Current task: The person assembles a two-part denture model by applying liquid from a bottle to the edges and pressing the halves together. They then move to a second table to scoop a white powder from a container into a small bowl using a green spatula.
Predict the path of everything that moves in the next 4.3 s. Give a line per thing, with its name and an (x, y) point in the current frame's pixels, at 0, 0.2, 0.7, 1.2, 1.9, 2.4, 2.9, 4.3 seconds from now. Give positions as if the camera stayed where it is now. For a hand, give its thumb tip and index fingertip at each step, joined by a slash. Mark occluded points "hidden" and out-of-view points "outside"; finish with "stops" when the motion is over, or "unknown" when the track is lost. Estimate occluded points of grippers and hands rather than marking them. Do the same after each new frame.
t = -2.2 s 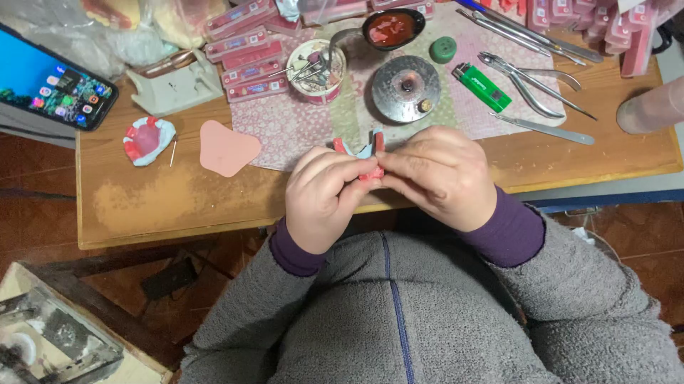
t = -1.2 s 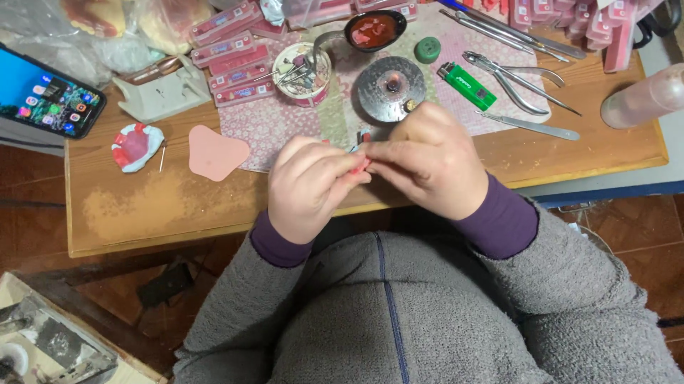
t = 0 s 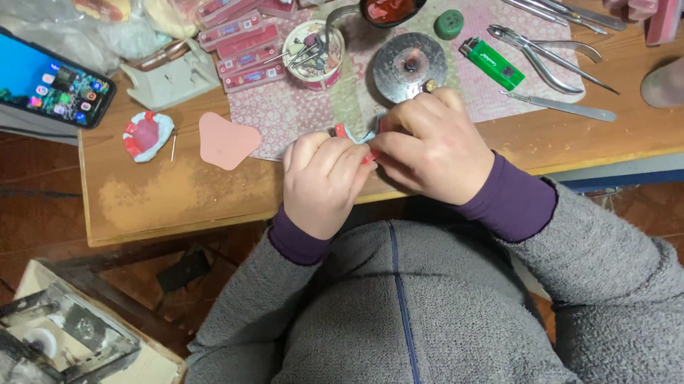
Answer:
lower U-shaped dental model with red wax: (358, 138) (361, 140) (366, 142) (370, 140) (366, 138) (381, 167) stops
translucent plastic torch bottle with nozzle: (665, 85) (665, 85) (665, 85) (665, 85) (665, 85) (665, 85) (665, 85) (652, 147)
left hand: (367, 163)/(365, 147) (370, 166)/(366, 153) (373, 168)/(371, 155) (378, 169)/(377, 157) (373, 170)/(369, 146) (341, 163)/(335, 132) (384, 31)/(383, 20) (381, 181)/(353, 144)
right hand: (378, 161)/(378, 145) (382, 164)/(379, 150) (386, 169)/(380, 150) (390, 170)/(382, 152) (387, 160)/(379, 141) (489, 137)/(501, 117) (506, 148)/(516, 126) (617, 157)/outside

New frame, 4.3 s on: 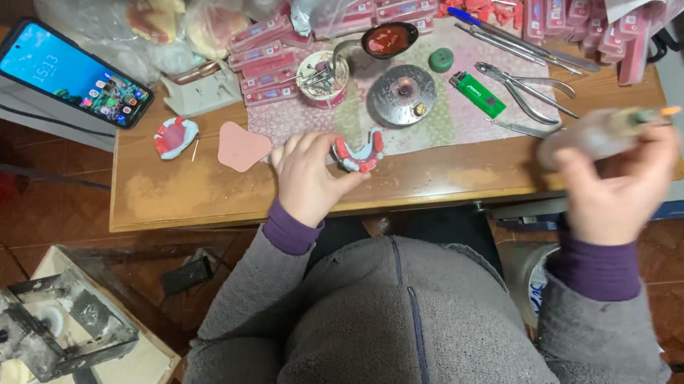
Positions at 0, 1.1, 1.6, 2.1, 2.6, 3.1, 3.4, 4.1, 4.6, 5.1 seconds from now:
lower U-shaped dental model with red wax: (359, 154) (329, 156) (324, 157) (343, 153) (345, 151) (343, 142) (346, 143) (348, 164) (398, 157) (392, 160)
translucent plastic torch bottle with nozzle: (594, 138) (372, 193) (432, 155) (414, 164) (409, 161) (372, 175) (376, 184) (637, 97) hidden hidden
left hand: (365, 176)/(339, 141) (339, 174)/(316, 136) (328, 178)/(311, 131) (321, 175)/(315, 128) (348, 180)/(315, 131) (352, 171)/(310, 140) (353, 172)/(308, 145) (352, 192)/(320, 147) (388, 184)/(362, 140) (248, 143)/(229, 135)
right hand: (568, 148)/(620, 125) (372, 212)/(388, 161) (431, 180)/(456, 133) (398, 199)/(409, 142) (400, 194)/(412, 140) (371, 206)/(385, 150) (375, 211)/(387, 158) (619, 118)/(654, 93) (401, 195)/(427, 126) (399, 182)/(414, 134)

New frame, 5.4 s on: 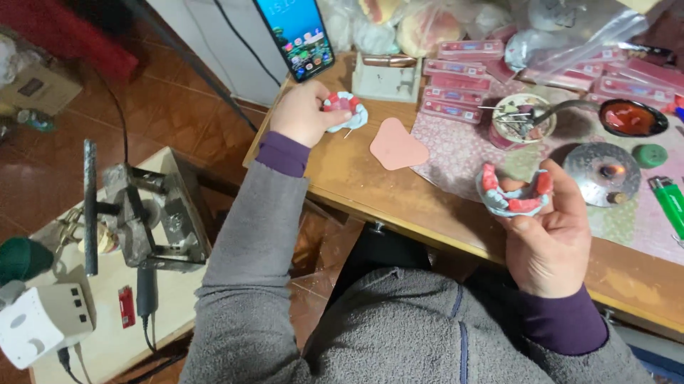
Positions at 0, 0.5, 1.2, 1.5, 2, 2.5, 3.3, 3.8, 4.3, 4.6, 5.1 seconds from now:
lower U-shaped dental model with red wax: (515, 192) (486, 193) (477, 200) (481, 205) (468, 203) (464, 198) (452, 199) (449, 201) (459, 195) (478, 185) (483, 187)
upper dental model with pink palate: (344, 111) (342, 118) (449, 164) (456, 163) (517, 169) (524, 177) (505, 186) (510, 186) (534, 174) (561, 161) (563, 157)
left hand: (348, 116)/(328, 100) (341, 120)/(337, 106) (399, 140)/(433, 129) (403, 144)/(437, 128) (435, 193)/(463, 136) (436, 202)/(472, 149) (419, 210)/(461, 164) (422, 215)/(468, 172) (439, 194)/(478, 150) (463, 173)/(498, 137) (474, 177)/(508, 143)
right hand: (517, 219)/(547, 174) (491, 217)/(516, 164) (484, 223)/(502, 168) (488, 231)/(506, 172) (466, 232)/(492, 172) (458, 226)/(489, 170) (448, 226)/(471, 168) (446, 230)/(469, 173) (463, 212)/(482, 168) (497, 199)/(503, 164) (508, 198)/(506, 166)

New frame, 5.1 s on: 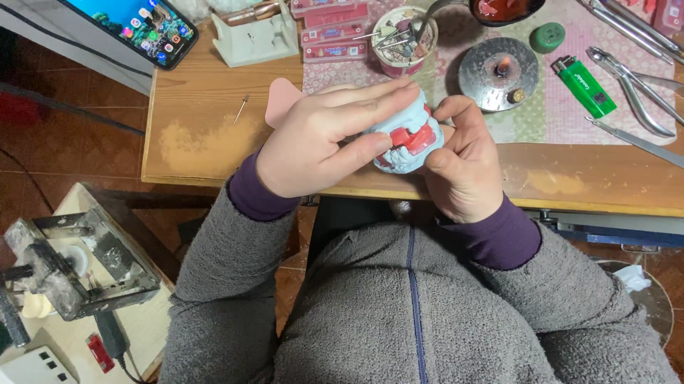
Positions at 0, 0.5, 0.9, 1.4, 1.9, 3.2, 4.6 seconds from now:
lower U-shaped dental model with red wax: (411, 147) (408, 150) (396, 153) (401, 154) (395, 160) (460, 161) (460, 161)
upper dental model with pink palate: (401, 121) (398, 126) (383, 122) (389, 129) (380, 134) (367, 139) (418, 156)
translucent plastic torch bottle with nozzle: hidden hidden hidden hidden hidden outside (489, 186)
left hand: (386, 143)/(413, 93) (388, 148)/(409, 98) (368, 138)/(390, 92) (382, 156)/(394, 104) (367, 168)/(379, 119) (373, 185)/(361, 91) (392, 198)/(428, 108)
right hand: (437, 155)/(439, 113) (424, 161)/(433, 115) (415, 167)/(427, 117) (412, 167)/(426, 120) (398, 180)/(417, 123) outside (465, 223)/(507, 155)

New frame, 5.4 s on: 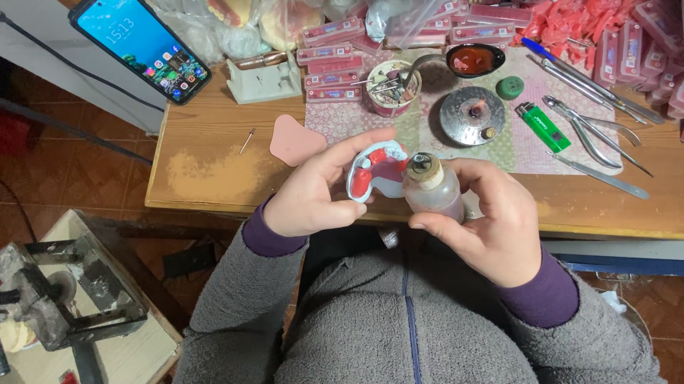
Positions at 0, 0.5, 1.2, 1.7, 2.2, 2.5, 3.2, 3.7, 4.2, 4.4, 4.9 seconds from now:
upper dental model with pink palate: (377, 172) (380, 169) (380, 161) (384, 164) (378, 162) (337, 149) (356, 121) (347, 134) (341, 138) stops
translucent plastic torch bottle with nozzle: (431, 189) (436, 194) (405, 218) (410, 217) (426, 211) outside outside (493, 182) (477, 191) (463, 193) (468, 192)
left hand: (359, 207)/(390, 133) (360, 205)/(394, 132) (374, 209)/(373, 122) (377, 212)/(375, 122) (370, 214)/(370, 123) (340, 192)/(328, 108) (356, 164)/(339, 81) (349, 176)/(328, 96) (342, 179)/(323, 98) stops
right hand: (414, 221)/(446, 171) (416, 225)/(450, 179) (390, 248)/(420, 200) (393, 246)/(422, 201) (413, 240)/(440, 194) (682, 189)/outside outside (482, 209)/(504, 173) (464, 213)/(490, 179) (450, 217)/(473, 183) (452, 216)/(477, 181)

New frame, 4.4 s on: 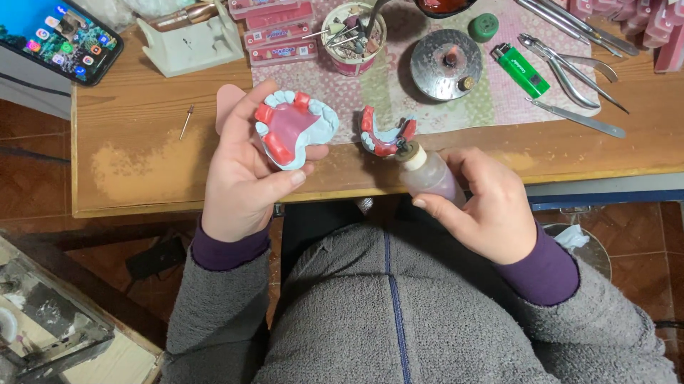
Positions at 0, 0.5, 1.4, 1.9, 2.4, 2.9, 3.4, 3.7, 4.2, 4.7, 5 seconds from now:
upper dental model with pink palate: (296, 127) (294, 131) (294, 136) (290, 136) (289, 134) (292, 133) (288, 133) (289, 132) (286, 138) (259, 159) (276, 153)
translucent plastic torch bottle with nozzle: (430, 176) (434, 175) (432, 175) (434, 175) (430, 178) (433, 174) (435, 172) (438, 171) (454, 149) (673, 120) outside
left hand: (298, 174)/(269, 87) (297, 175)/(268, 90) (298, 181)/(269, 95) (294, 182)/(265, 95) (293, 180)/(262, 93) (295, 181)/(263, 90) (292, 180)/(263, 90) (292, 179)/(262, 89) (294, 184)/(259, 98) (218, 180)/(237, 126) (226, 147)/(252, 114)
right hand: (419, 203)/(441, 164) (420, 201)/(445, 162) (422, 200)/(444, 164) (424, 197)/(447, 164) (419, 203)/(442, 165) (423, 198)/(444, 162) (425, 197)/(447, 161) (429, 194)/(451, 159) (446, 172)/(470, 136) (651, 131)/outside (584, 170)/(617, 159)

